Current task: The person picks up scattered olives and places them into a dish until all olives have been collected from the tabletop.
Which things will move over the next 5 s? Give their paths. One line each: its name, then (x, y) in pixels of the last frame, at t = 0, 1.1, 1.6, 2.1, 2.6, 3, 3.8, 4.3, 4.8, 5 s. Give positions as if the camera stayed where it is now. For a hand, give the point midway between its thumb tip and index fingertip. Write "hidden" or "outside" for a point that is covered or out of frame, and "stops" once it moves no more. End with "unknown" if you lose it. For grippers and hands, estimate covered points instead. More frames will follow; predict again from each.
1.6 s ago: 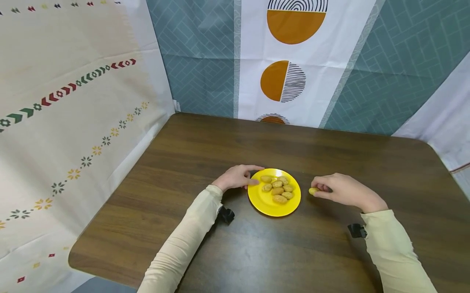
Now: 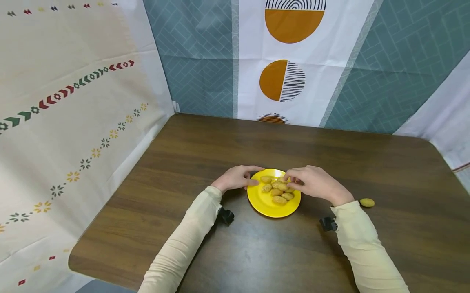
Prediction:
yellow-green olive: (367, 203) (367, 203) (367, 203) (376, 206) (368, 204) (365, 200) (352, 192) (340, 192) (332, 193) (326, 193)
right hand: (286, 187) (333, 193) (357, 206) (369, 208) (362, 206) (358, 203) (346, 196) (335, 196) (327, 198) (321, 197)

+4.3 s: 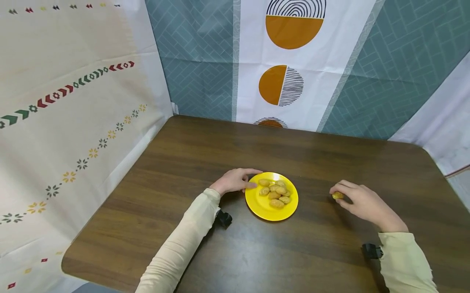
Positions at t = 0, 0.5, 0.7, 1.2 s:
yellow-green olive: (338, 195) (330, 196) (325, 196) (300, 186)
right hand: (332, 200) (325, 201) (319, 201) (295, 191)

